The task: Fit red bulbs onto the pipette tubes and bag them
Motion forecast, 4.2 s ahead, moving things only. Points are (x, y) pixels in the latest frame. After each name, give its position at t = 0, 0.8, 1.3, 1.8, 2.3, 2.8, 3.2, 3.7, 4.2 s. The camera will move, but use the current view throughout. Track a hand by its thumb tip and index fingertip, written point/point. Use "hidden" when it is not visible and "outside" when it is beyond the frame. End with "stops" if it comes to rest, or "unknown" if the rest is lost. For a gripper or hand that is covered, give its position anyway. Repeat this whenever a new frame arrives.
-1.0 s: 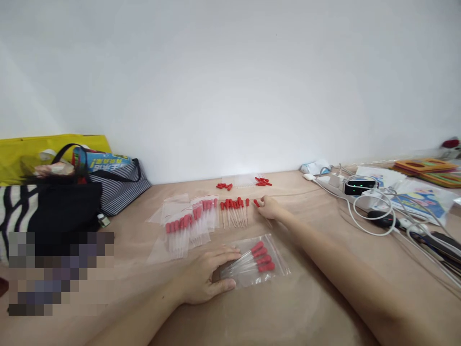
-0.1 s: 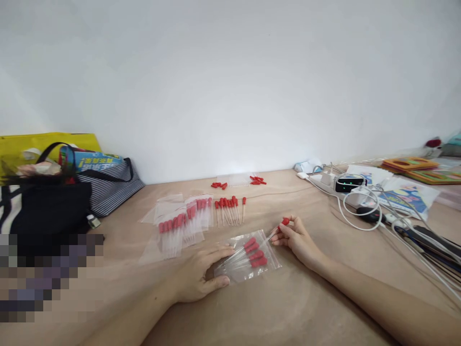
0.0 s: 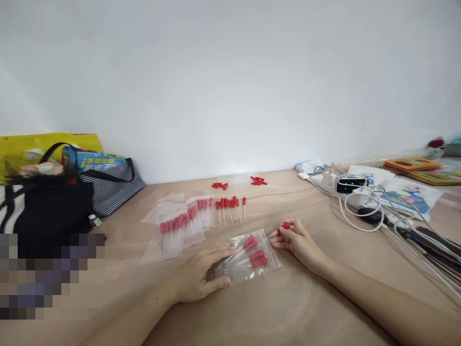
clear zip bag of red-bulb pipettes: (249, 257) (248, 259) (249, 258) (239, 257) (186, 239) stops
pipette with red bulb: (277, 232) (241, 251) hidden hidden hidden hidden hidden hidden hidden
clear zip bag: hidden hidden hidden hidden hidden (169, 205) (201, 206) (236, 263) (241, 257)
left hand: (228, 281)/(237, 253) (229, 282)/(238, 254) (226, 274)/(234, 252) (244, 249)/(244, 227) (181, 225)/(171, 214) (168, 210)/(159, 207) (194, 206)/(192, 201) (230, 279)/(239, 254) (238, 279)/(245, 253)
right hand: (277, 227)/(284, 227) (266, 248)/(267, 256) (247, 208)/(253, 213) (251, 233)/(255, 237) (256, 231)/(259, 235) (255, 234)/(258, 238) (255, 214)/(254, 218) (246, 198)/(246, 198) (245, 195)/(246, 198)

